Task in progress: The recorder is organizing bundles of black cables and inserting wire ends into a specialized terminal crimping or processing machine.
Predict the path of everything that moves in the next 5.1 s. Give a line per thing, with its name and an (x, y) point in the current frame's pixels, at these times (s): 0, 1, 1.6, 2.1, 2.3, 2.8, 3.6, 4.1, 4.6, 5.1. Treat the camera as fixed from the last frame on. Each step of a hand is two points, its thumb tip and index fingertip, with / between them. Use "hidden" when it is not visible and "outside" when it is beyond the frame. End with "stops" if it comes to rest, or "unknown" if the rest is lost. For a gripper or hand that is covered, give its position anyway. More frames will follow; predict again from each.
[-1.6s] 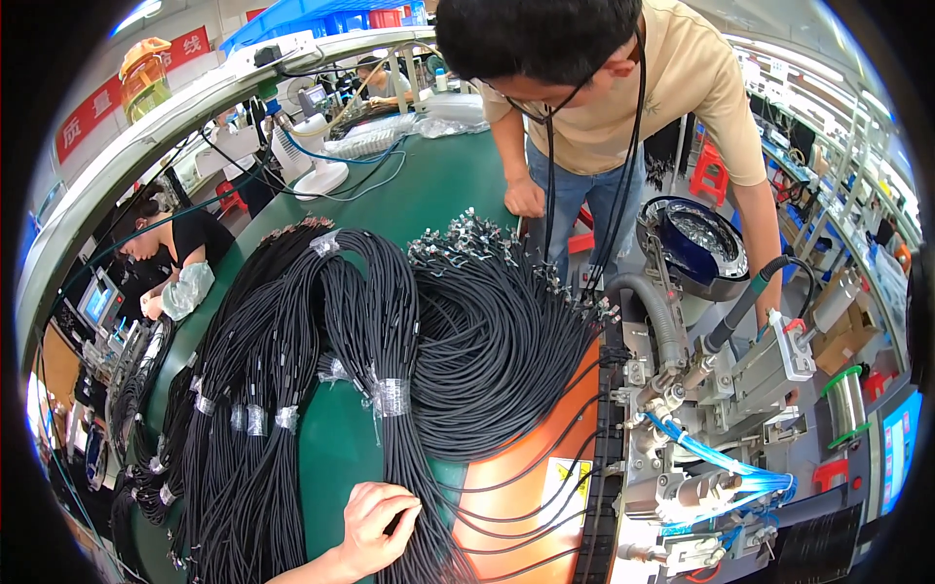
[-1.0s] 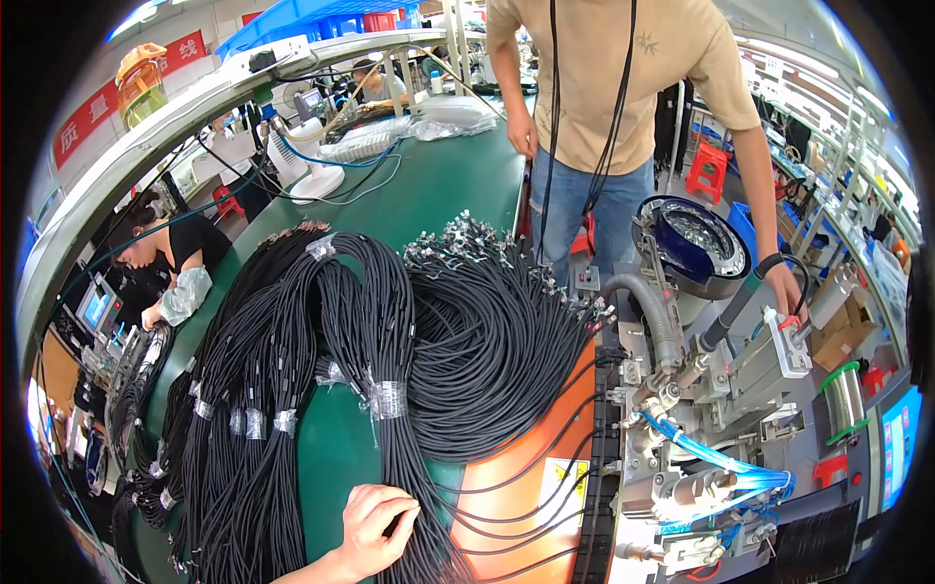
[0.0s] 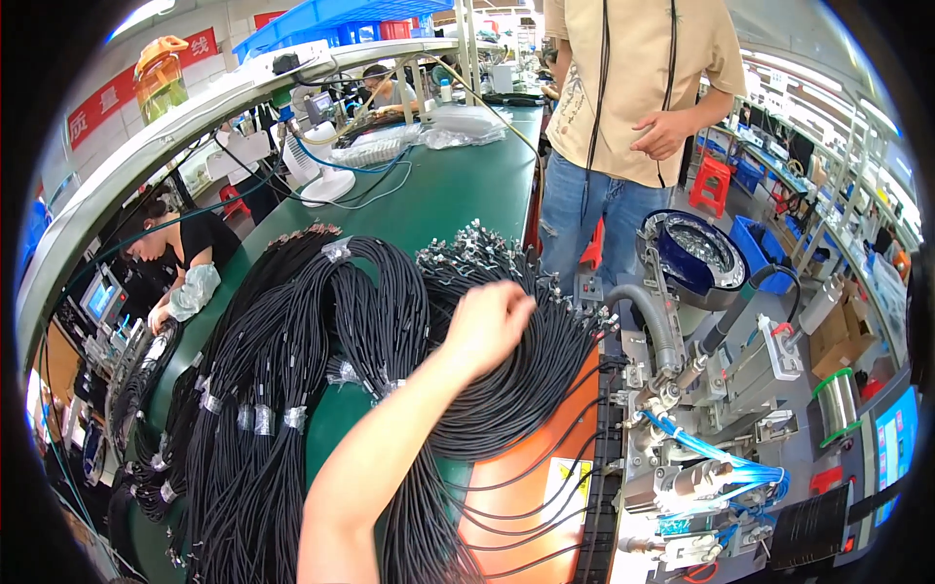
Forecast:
bundle of black cables with stripped ends: (416, 489) (416, 489) (416, 489) (415, 482) (416, 497) (408, 491) (395, 478) (388, 469) (392, 483) (419, 504)
black cable with metal connector: (504, 314) (485, 249) hidden hidden hidden hidden hidden hidden hidden hidden
left hand: (529, 311)/(515, 309) (492, 241)/(505, 237) (464, 373)/(455, 357) outside outside outside outside/(485, 583) outside outside outside

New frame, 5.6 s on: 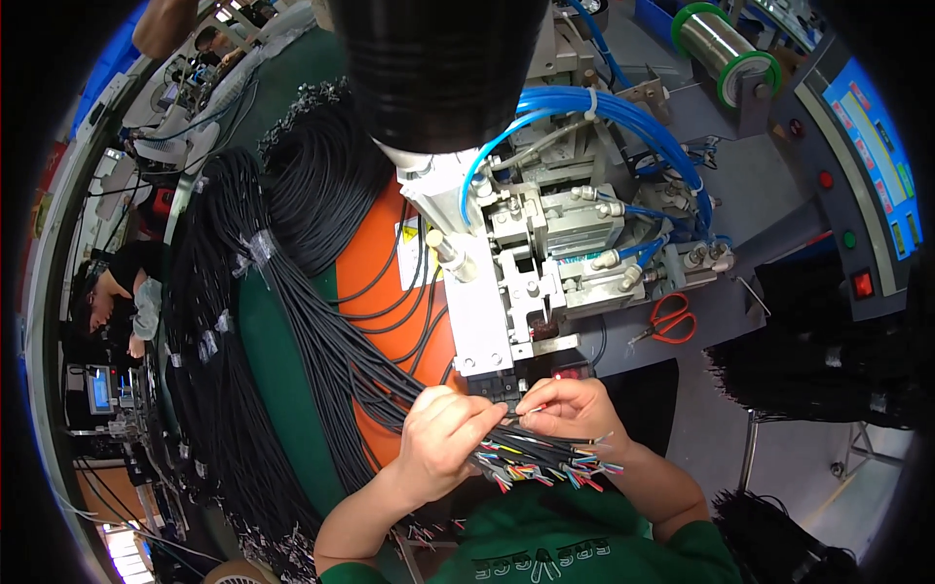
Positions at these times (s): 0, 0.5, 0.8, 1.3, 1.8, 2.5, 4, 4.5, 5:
single black cable with colored wire ends: (508, 416) (505, 414) (503, 420) (498, 415) (505, 403) (509, 387) (418, 361) stops
left hand: (497, 443)/(500, 408) (508, 435)/(511, 416) (509, 430)/(508, 414) (516, 444)/(509, 419) (503, 438)/(527, 401) (511, 425)/(518, 393) (442, 418)/(456, 387) (477, 448)/(471, 424) (502, 434)/(494, 420)
right hand: (526, 424)/(515, 410) (518, 408)/(513, 399) (545, 394)/(519, 409) (527, 410)/(531, 402) (539, 398)/(546, 396) (541, 393)/(542, 386) (529, 395)/(533, 377) (508, 432)/(493, 407) (534, 406)/(520, 384)

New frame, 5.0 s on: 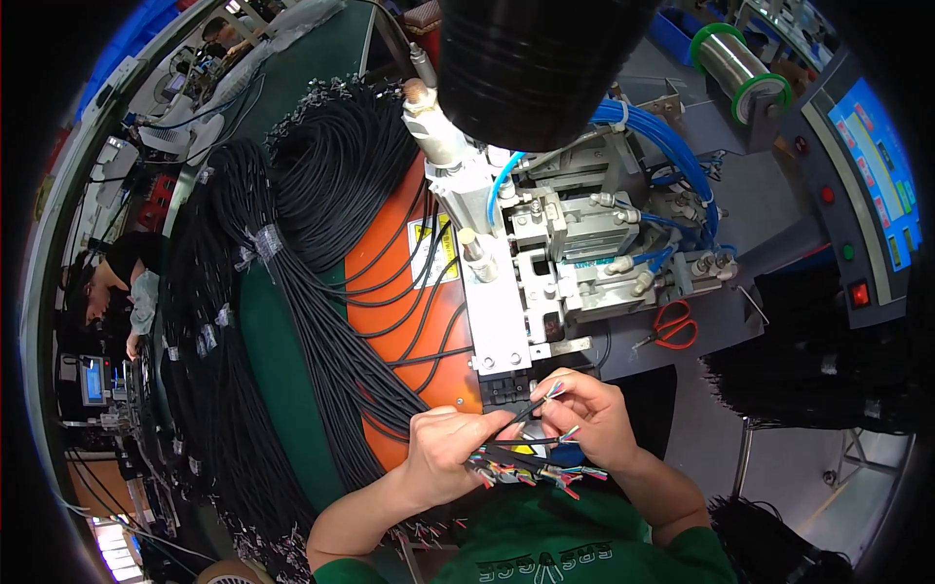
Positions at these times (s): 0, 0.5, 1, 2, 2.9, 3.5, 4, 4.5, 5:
single black cable with colored wire ends: (519, 416) (509, 433) (513, 424) (516, 411) (520, 390) (453, 384) stops
left hand: (512, 436)/(505, 422) (496, 459)/(508, 432) (514, 452)/(517, 425) (520, 441)/(527, 411) (517, 428)/(531, 393) (457, 434)/(477, 397) (476, 454)/(488, 418) (505, 448)/(514, 414) (525, 451)/(523, 418)
right hand: (545, 409)/(531, 386) (557, 404)/(539, 386) (530, 424)/(525, 398) (548, 402)/(552, 401) (551, 392)/(554, 386) (544, 390)/(548, 381) (521, 436)/(510, 405) (542, 411)/(530, 398) (534, 425)/(532, 394)

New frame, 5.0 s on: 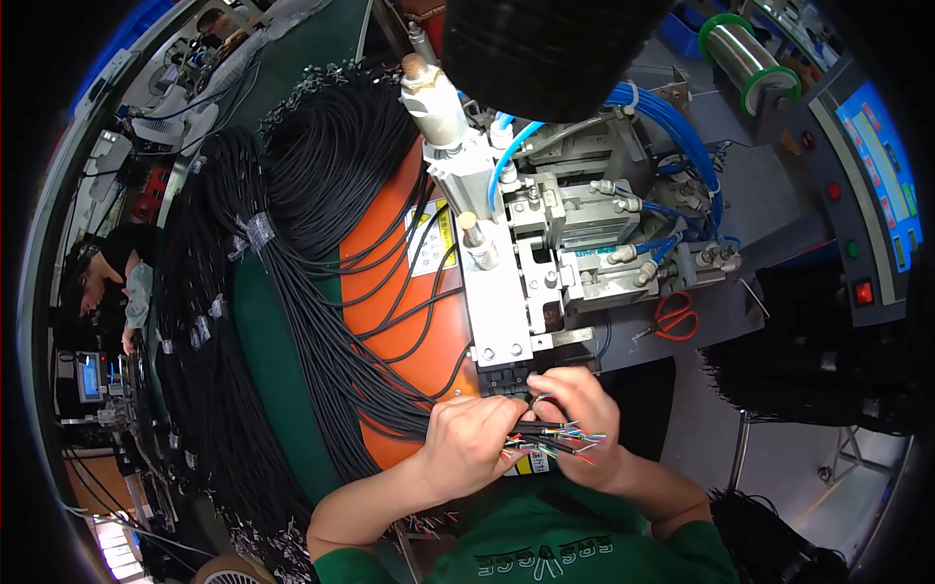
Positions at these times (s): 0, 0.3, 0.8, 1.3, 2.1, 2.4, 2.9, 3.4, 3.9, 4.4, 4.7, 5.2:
single black cable with colored wire ends: (527, 409) (522, 409) (527, 415) (522, 387) (521, 389) (519, 388) (528, 381) stops
left hand: (524, 443)/(522, 408) (519, 444)/(520, 413) (518, 450)/(522, 421) (507, 428)/(522, 388) (503, 428)/(520, 382) (498, 440)/(520, 390) (502, 427)/(533, 385) (494, 442)/(533, 380) (502, 421)/(526, 382) (496, 434)/(529, 383) (502, 422)/(524, 383) (485, 444)/(532, 383)
right hand: (533, 416)/(532, 384) (550, 401)/(531, 387) (552, 403)/(539, 397) (552, 383)/(556, 381) (550, 385)/(551, 377) (549, 387)/(549, 379) (548, 388)/(549, 377) (546, 387)/(548, 377) (543, 383)/(545, 374) (547, 379)/(550, 373) (546, 379)/(548, 374) (543, 377)/(547, 365)

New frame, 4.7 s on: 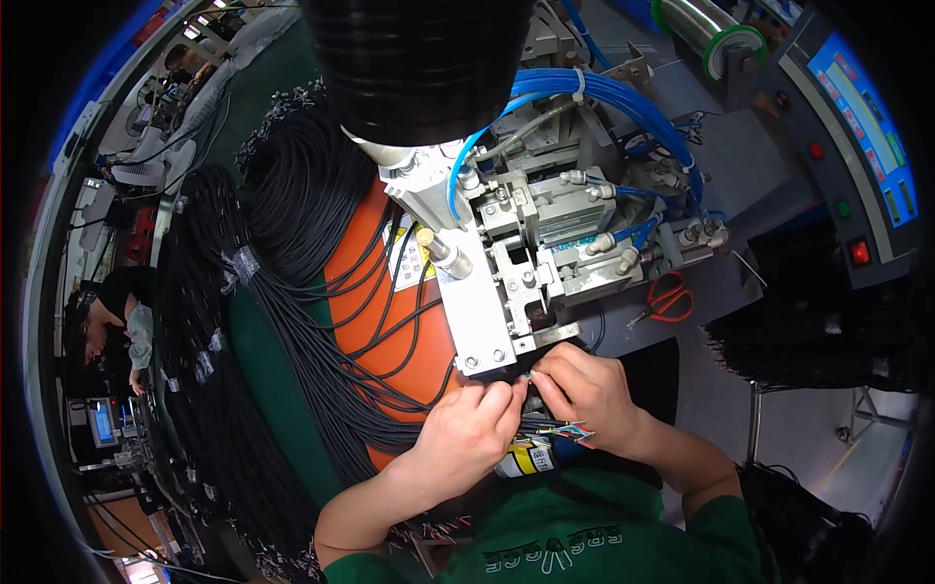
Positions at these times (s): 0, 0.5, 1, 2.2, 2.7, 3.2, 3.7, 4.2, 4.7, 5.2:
single black cable with colored wire ends: (522, 383) (523, 382) (521, 382) (523, 377) (431, 378) stops
left hand: (503, 424)/(520, 384) (490, 447)/(528, 383) (502, 420)/(520, 381) (490, 427)/(516, 380) (461, 416)/(470, 386) (487, 438)/(500, 407) (507, 427)/(511, 399) (515, 439)/(513, 406) (521, 438)/(511, 413) (525, 435)/(510, 413)
right hand: (542, 377)/(543, 372) (539, 376)/(541, 363) (550, 370)/(546, 359) (528, 375)/(539, 378) (523, 417)/(511, 389) (529, 404)/(513, 393) (535, 417)/(524, 390) (550, 393)/(536, 385) (536, 407)/(526, 393) (536, 398)/(528, 391)

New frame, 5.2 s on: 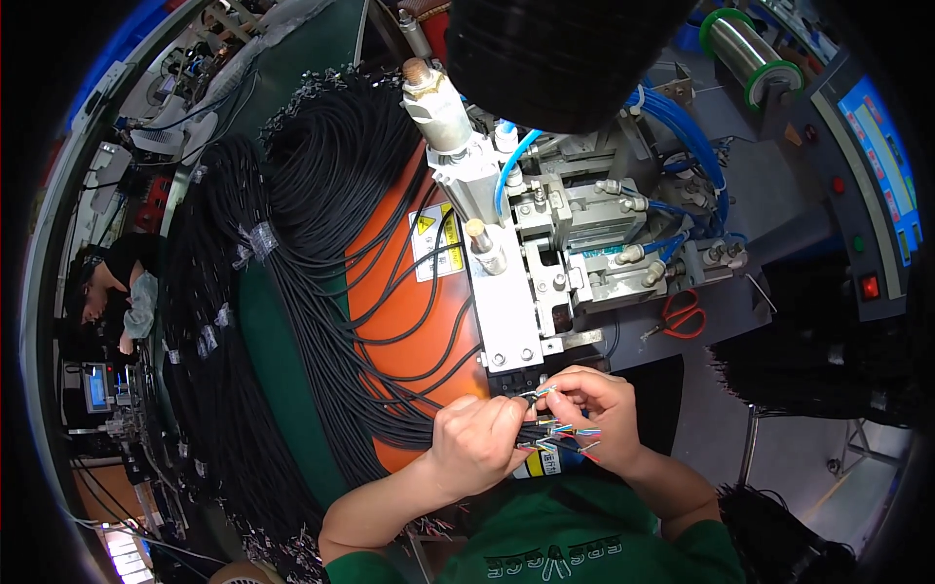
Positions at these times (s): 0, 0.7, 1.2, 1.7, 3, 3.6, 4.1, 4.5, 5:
single black cable with colored wire ends: (526, 399) (525, 395) (531, 383) (536, 380) (457, 374) stops
left hand: (534, 437)/(523, 414) (532, 434)/(524, 407) (511, 435)/(535, 386) (517, 429)/(542, 386) (477, 422)/(491, 391) (485, 437)/(503, 413) (515, 416)/(515, 399) (511, 420)/(522, 401) (531, 438)/(522, 421)
right hand: (548, 401)/(541, 393) (548, 402)/(548, 386) (561, 390)/(564, 385) (558, 385)/(559, 372) (548, 377)/(555, 374) (540, 417)/(530, 388) (560, 387)/(542, 382) (553, 400)/(538, 387) (549, 414)/(543, 384)

